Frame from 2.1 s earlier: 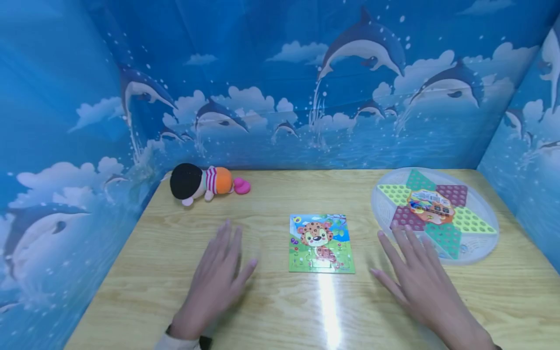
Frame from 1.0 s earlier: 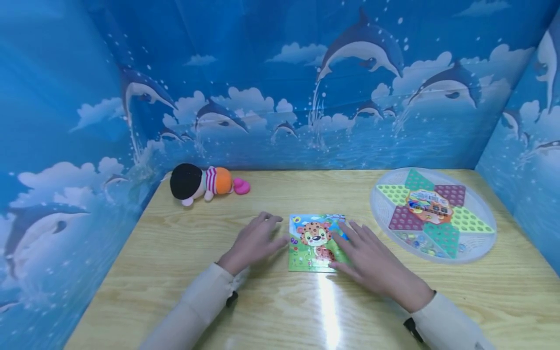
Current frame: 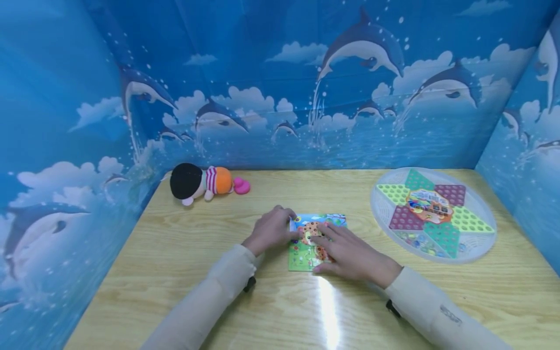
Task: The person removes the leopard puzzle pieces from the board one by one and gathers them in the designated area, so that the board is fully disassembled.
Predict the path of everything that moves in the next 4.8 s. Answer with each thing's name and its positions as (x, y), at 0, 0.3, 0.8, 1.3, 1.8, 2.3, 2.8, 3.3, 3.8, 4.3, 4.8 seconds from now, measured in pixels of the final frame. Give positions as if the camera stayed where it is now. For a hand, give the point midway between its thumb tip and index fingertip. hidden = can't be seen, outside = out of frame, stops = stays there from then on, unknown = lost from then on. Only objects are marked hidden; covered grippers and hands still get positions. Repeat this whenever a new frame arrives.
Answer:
blue sky corner puzzle piece: (301, 226) (301, 226) (301, 226) (301, 226) (302, 225) (300, 224) (296, 223) (266, 219) (237, 218) (228, 223) (228, 223)
left hand: (299, 229) (298, 228) (298, 227) (298, 227) (298, 225) (297, 217) (290, 215) (259, 211) (228, 210) (219, 215) (220, 213)

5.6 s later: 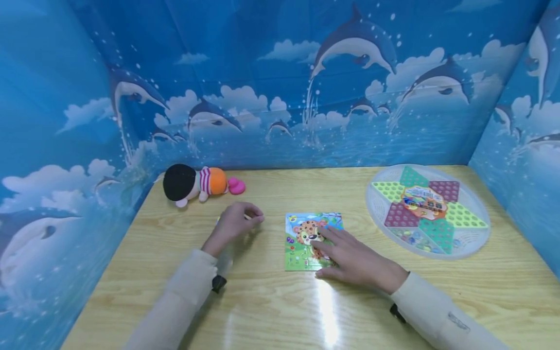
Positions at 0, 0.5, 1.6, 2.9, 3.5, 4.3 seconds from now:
left hand: (262, 218) (291, 239) (293, 240) (290, 233) (291, 234) (282, 229)

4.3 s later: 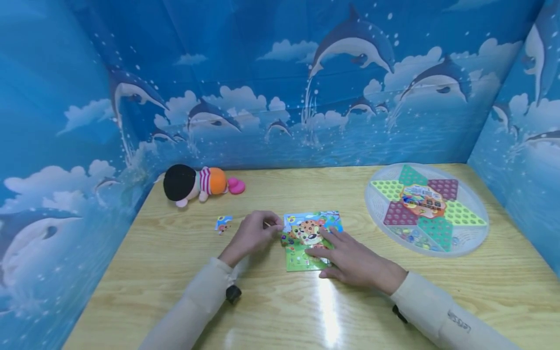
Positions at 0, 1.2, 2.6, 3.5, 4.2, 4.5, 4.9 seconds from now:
flower and leopard cheek puzzle piece: (291, 239) (228, 240) (226, 245) stops
left hand: (282, 229) (215, 234) (235, 232) (293, 253) (295, 256) (295, 256) (294, 251)
right hand: (313, 263) (325, 264) (325, 264) unknown

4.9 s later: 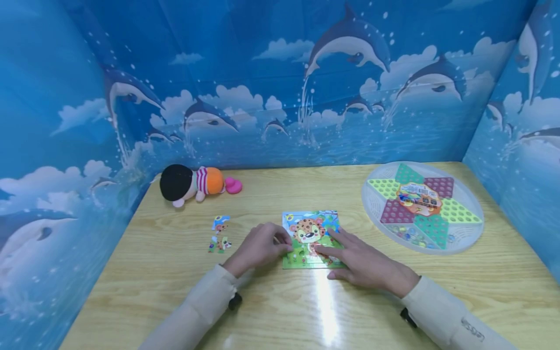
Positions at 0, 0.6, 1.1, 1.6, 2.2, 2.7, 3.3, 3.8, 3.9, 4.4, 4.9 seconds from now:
green grass corner puzzle piece: (295, 253) (280, 251) (244, 254) (220, 260) (211, 267) stops
left hand: (291, 250) (274, 245) (236, 247) (213, 255) (205, 260) (212, 252) (256, 234) (281, 225) (286, 224) (298, 224) (298, 224)

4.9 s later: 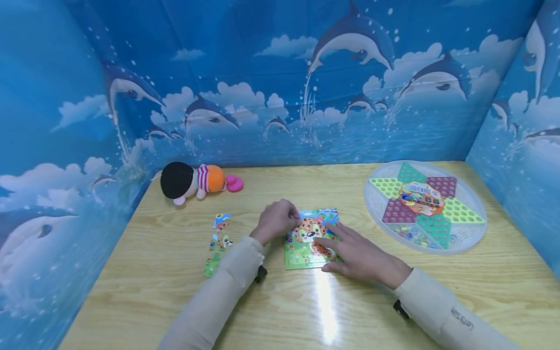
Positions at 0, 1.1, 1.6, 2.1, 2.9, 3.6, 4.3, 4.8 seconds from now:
leopard forehead puzzle piece: (311, 218) (298, 214) (269, 214) (247, 218) stops
left hand: (299, 223) (285, 215) (255, 215) (232, 218) (232, 217) (261, 219) (304, 231) (305, 232)

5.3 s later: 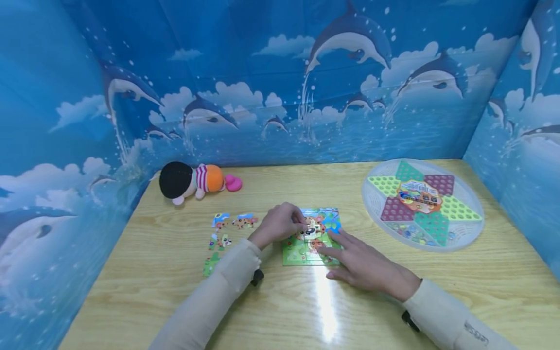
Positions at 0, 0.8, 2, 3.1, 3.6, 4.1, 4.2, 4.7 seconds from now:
leopard face puzzle piece: (311, 233) (296, 230) (243, 240) stops
left hand: (305, 229) (288, 222) (235, 233) (253, 233) (285, 238) (304, 247) stops
right hand: (323, 263) (323, 263) (323, 263) (323, 263) (325, 265) (332, 271) stops

